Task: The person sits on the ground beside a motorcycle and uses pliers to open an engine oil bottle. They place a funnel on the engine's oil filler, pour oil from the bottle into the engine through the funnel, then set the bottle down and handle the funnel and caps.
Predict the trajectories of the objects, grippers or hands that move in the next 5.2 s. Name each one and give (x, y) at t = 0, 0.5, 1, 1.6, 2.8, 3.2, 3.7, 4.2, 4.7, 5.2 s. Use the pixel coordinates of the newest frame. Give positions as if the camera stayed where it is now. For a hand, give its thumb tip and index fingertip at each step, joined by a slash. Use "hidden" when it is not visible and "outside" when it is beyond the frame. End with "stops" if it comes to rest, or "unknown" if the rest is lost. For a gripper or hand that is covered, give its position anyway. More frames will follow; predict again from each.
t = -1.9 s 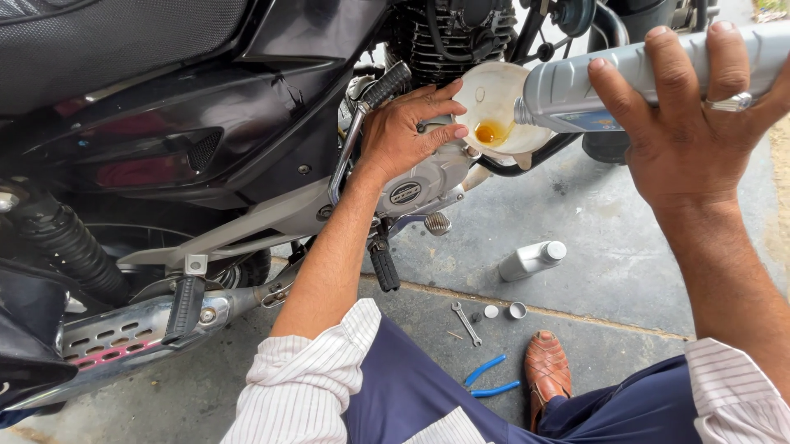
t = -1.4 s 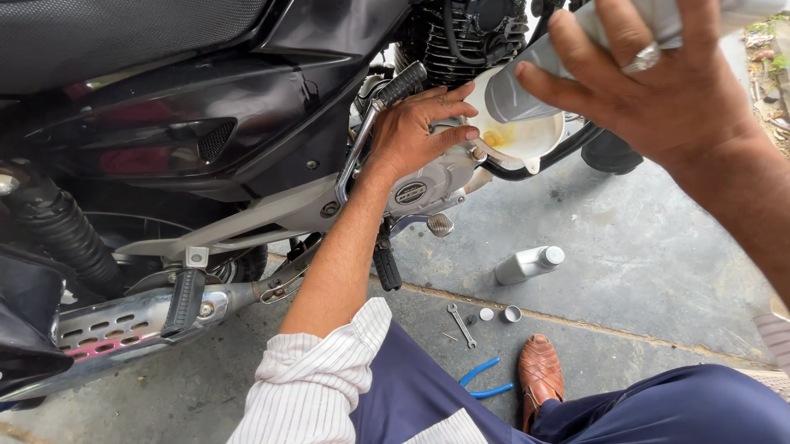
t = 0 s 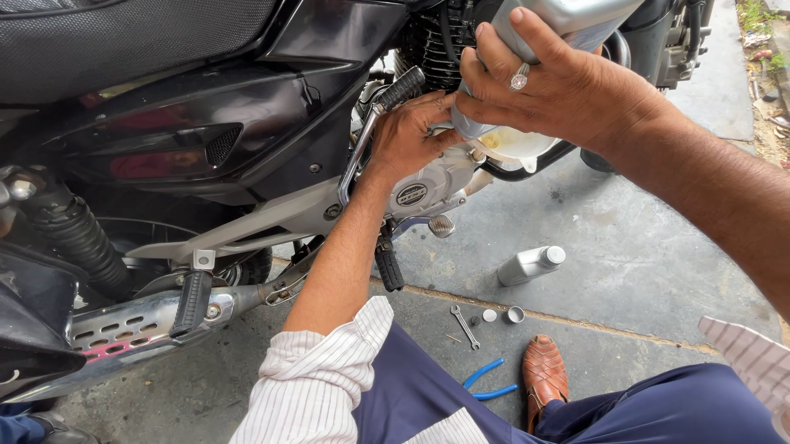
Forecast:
silver oil bottle with blue label: (543, 55) (541, 55) (539, 56) (535, 59) (574, 42) (594, 42) (574, 39) (573, 46) (574, 34) (573, 41)
left hand: (466, 138)/(464, 100) (465, 137)/(462, 108) (465, 136)/(462, 96) (462, 136)/(461, 117) (470, 134)/(474, 102) (482, 136)/(476, 111) stops
right hand: (531, 65)/(460, 80) (527, 69)/(457, 83) (520, 73)/(452, 85) (516, 72)/(450, 83) (530, 77)/(481, 68) (553, 77)/(502, 39) (542, 81)/(495, 25) (526, 90)/(496, 26) (529, 84)/(505, 21) (533, 87)/(499, 22)

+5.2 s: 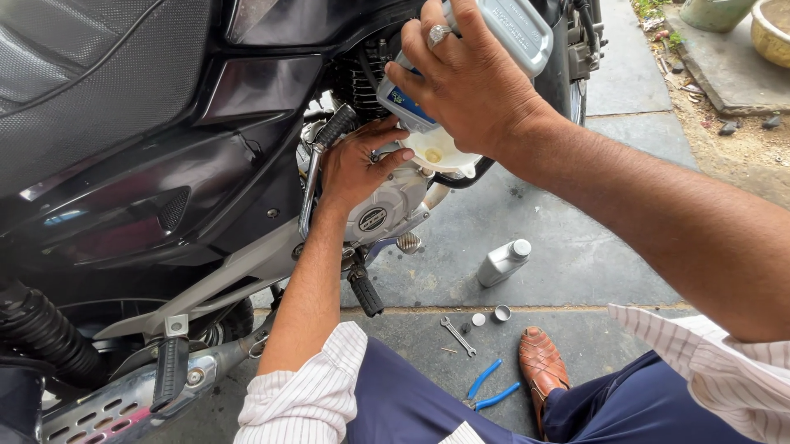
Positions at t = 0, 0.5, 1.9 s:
left hand: (414, 157)/(405, 135) (413, 156)/(403, 136) (439, 150)/(396, 88)
right hand: (446, 101)/(397, 52) (438, 97)/(389, 50) (461, 97)/(405, 95)

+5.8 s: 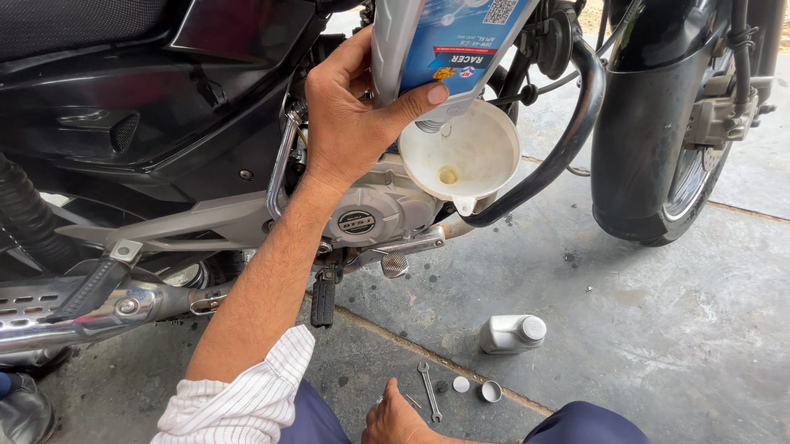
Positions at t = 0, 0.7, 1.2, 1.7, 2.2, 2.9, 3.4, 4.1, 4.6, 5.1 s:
silver oil bottle with blue label: (444, 43) (452, 31) (477, 37) (462, 38) (495, 53) (606, 77) (574, 67) (595, 83) (434, 65) (423, 64)
small metal measuring can: hidden hidden hidden (784, 424) (613, 357) (592, 348) stops
left hand: (439, 94)/(407, 32) (455, 81)/(436, 42) (472, 75)/(451, 33) (467, 83)/(437, 42) (475, 102)/(446, 41) (520, 135)/(508, 30) (511, 132)/(491, 54) (513, 147)/(492, 52) (459, 108)/(416, 66) (443, 100)/(404, 74)

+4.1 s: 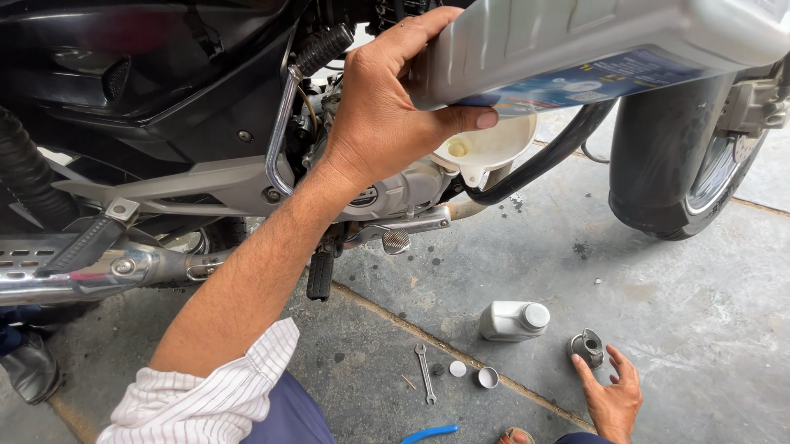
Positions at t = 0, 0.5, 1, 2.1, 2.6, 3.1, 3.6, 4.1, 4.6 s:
silver oil bottle with blue label: (586, 52) (417, 30) (403, 28) (482, 21) (448, 30) (447, 27) (475, 40) (523, 59) (735, 282)
left hand: (496, 124)/(474, 15) (440, 78)/(399, 32) (421, 67)/(385, 40) (488, 68)/(450, 6) (465, 50)/(431, 6) (433, 18)/(416, 31) (476, 75)/(442, 17) (477, 106)/(442, 25) (684, 244)/(784, 243)
right hand: (575, 360)/(611, 350) (575, 360)/(609, 353) (573, 362)/(608, 354) (574, 363)/(608, 355) (574, 363)/(609, 355) (575, 365)/(609, 357) (576, 365)/(611, 358) (586, 363)/(623, 357) (724, 339)/(761, 308)

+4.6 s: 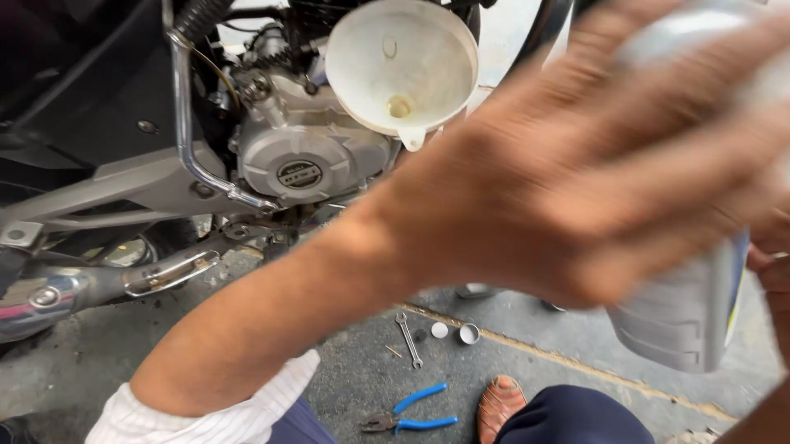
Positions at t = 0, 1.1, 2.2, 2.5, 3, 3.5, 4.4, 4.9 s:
silver oil bottle with blue label: (685, 210) (710, 289) stops
silver oil bottle with blue label: (475, 291) (489, 268) (484, 276) (483, 278) (483, 273) (482, 273) (459, 266) (422, 286)
silver bottle cap: (512, 273) (512, 273) (520, 282) (520, 286) (535, 277) (532, 272) (527, 334) (527, 334)
small metal measuring can: (559, 295) (559, 295) (559, 295) (559, 295) (559, 295) (559, 295) (559, 295) (519, 296)
left hand: (624, 176)/(723, 158) (502, 288)/(487, 249) (478, 283)/(490, 260) (473, 282)/(489, 261) (479, 281)/(493, 259) (474, 279)/(489, 257) (463, 288)/(462, 250) (425, 298)/(432, 264)
right hand: (682, 268)/(713, 231) (608, 274)/(636, 274) (508, 303)/(510, 261) (509, 298)/(516, 271) (510, 290)/(527, 280) (507, 284)/(533, 277) (545, 295)/(569, 299) (532, 294)/(536, 281)

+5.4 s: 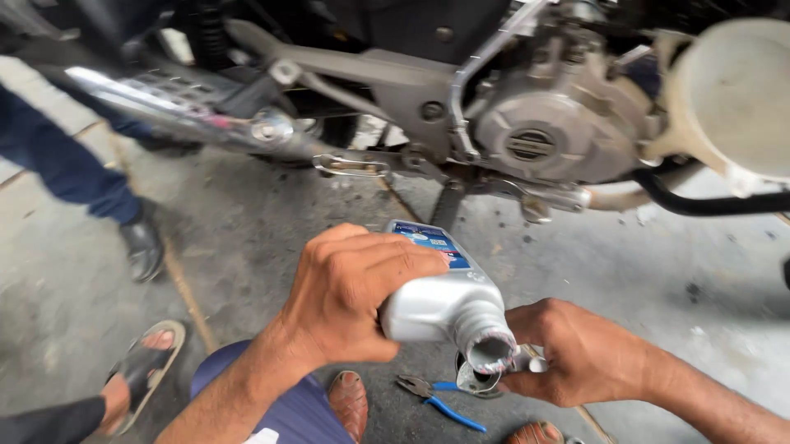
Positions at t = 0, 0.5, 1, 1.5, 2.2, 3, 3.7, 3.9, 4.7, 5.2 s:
silver oil bottle with blue label: (434, 284) (290, 198) (285, 187) (287, 179) (290, 170) stops
small metal measuring can: (484, 374) (382, 299) (365, 279) (369, 273) (374, 271) stops
left hand: (413, 316)/(436, 264) (298, 234)/(300, 200) (303, 221)/(299, 197) (313, 213)/(309, 192) (314, 206)/(316, 196) unknown
right hand: (506, 387)/(488, 363) (397, 317)/(401, 293) (373, 292)/(370, 266) (377, 283)/(379, 253) (382, 280)/(386, 251) (381, 276)/(381, 250) (379, 275)/(381, 249) (381, 275)/(381, 249) (376, 283)/(395, 264) (376, 285)/(398, 263)

